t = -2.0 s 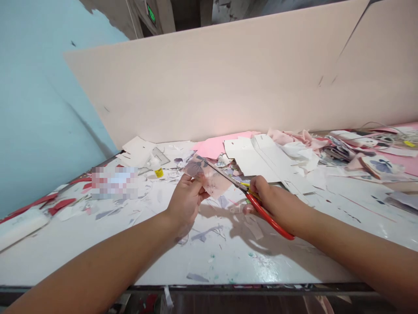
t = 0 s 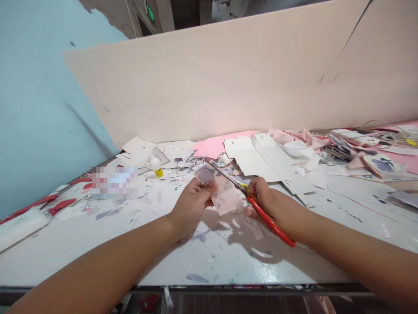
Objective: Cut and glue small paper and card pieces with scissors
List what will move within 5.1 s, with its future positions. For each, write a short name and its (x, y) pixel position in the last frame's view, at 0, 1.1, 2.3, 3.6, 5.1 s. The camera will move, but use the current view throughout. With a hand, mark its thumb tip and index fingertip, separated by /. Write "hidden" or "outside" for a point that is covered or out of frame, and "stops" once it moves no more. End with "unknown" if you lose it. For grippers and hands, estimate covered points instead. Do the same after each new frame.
red and yellow handled scissors: (248, 195) (256, 178) hidden (248, 192) (248, 195)
small pale pink piece with purple flower print: (217, 186) (217, 184) (196, 170) stops
left hand: (216, 181)/(216, 185) (214, 179)/(214, 182) (209, 177)/(197, 173) (210, 178)/(201, 171) (214, 178)/(208, 173)
right hand: (245, 207)/(252, 198) (249, 184)/(261, 184) unknown

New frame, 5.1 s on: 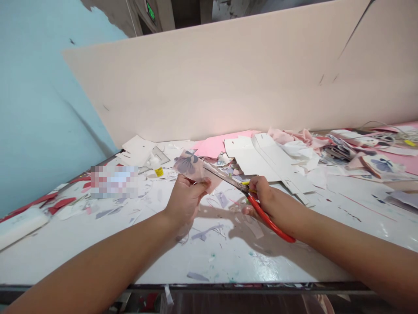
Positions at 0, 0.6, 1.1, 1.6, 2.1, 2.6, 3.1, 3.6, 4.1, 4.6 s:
red and yellow handled scissors: (248, 194) (248, 194) (249, 195) (251, 193) (247, 193) (248, 192) (248, 194) (248, 196) (254, 187) (251, 186)
small pale pink piece with purple flower print: (197, 170) (196, 170) (197, 171) (199, 170) (198, 170) (194, 169) (197, 170) (199, 171) (200, 172) (206, 177)
right hand: (242, 205)/(250, 194) (241, 204)/(253, 195) (243, 203)/(252, 197) (242, 201)/(253, 199) (240, 201)/(253, 199) (244, 208)/(253, 197) (244, 207)/(253, 197) (243, 205)/(252, 198) (244, 193)/(256, 194) (255, 186)/(261, 183)

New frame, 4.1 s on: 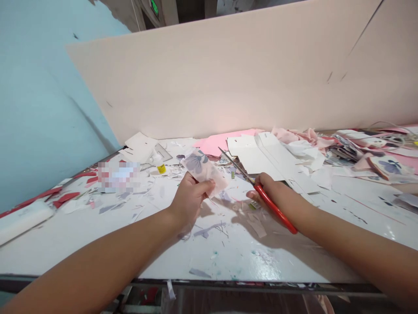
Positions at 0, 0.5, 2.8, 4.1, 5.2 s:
red and yellow handled scissors: (256, 186) (254, 185) (260, 193) stops
left hand: (216, 181)/(211, 173) (214, 176)/(211, 176) (227, 200)/(227, 194) (224, 205)/(230, 201) (207, 166)/(199, 162)
right hand: (248, 192)/(260, 193) (258, 185)/(264, 182) unknown

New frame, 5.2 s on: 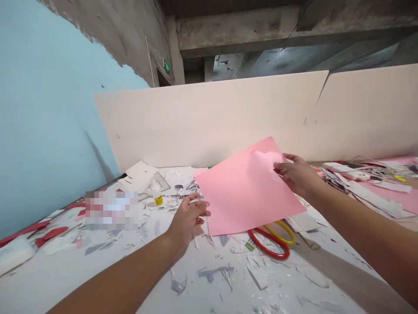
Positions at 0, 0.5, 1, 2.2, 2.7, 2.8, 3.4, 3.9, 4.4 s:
red and yellow handled scissors: (265, 235) (265, 235) (265, 235) (290, 176) (290, 181) (291, 182) (292, 188) (290, 187) (289, 187)
large pink paper sheet: hidden (242, 184) (223, 182) (219, 182) (216, 181) (217, 181) (226, 186) (231, 188) (231, 188)
left hand: (205, 201)/(198, 195) (207, 203)/(204, 195) (200, 199)/(198, 193) (194, 199)/(192, 193) (194, 197)/(191, 192) (195, 198)/(192, 192) (201, 201)/(199, 198) stops

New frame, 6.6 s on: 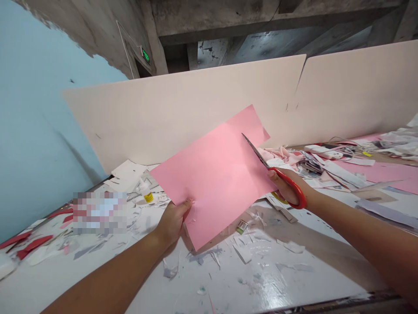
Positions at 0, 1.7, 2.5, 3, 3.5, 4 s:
large pink paper sheet: (213, 176) (219, 184) (227, 190) (229, 192) (227, 194) (226, 194)
left hand: (192, 197)/(194, 189) (193, 199)/(194, 193) (196, 201)/(200, 198) (198, 204)/(202, 202) stops
right hand: (263, 173)/(279, 188) (268, 169)/(272, 186) (272, 164)/(262, 178) (275, 164)/(261, 180) (271, 166)/(275, 185) (266, 167)/(278, 183)

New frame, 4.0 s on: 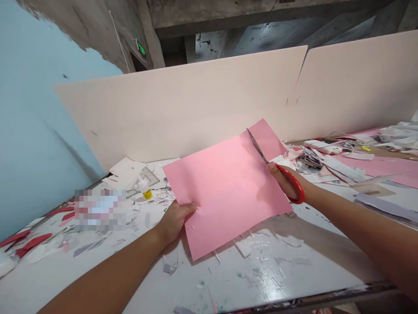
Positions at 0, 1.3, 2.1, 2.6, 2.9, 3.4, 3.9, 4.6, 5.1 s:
red and yellow handled scissors: (270, 164) (270, 164) (270, 166) (283, 155) (266, 170) (261, 175) (271, 163) (256, 181) (259, 175)
large pink paper sheet: (225, 190) (222, 187) (219, 186) (195, 178) (208, 186) (205, 188) stops
small pink paper rectangle: hidden hidden hidden (257, 197) (257, 197) (258, 197) (252, 185) (221, 203) (224, 212)
left hand: (198, 203)/(202, 199) (197, 201)/(199, 201) (194, 198)/(195, 201) (187, 187)/(193, 207) (191, 191)/(197, 203) (193, 196)/(196, 201) (199, 203)/(201, 204) (211, 206)/(209, 210) (209, 208)/(208, 213)
right hand: (266, 162)/(278, 178) (266, 162)/(276, 181) (261, 166)/(274, 182) (263, 170)/(270, 169) (259, 190)/(262, 179) (258, 192)/(262, 184) (258, 176)/(268, 174) (236, 197)/(247, 196) (242, 179)/(239, 187)

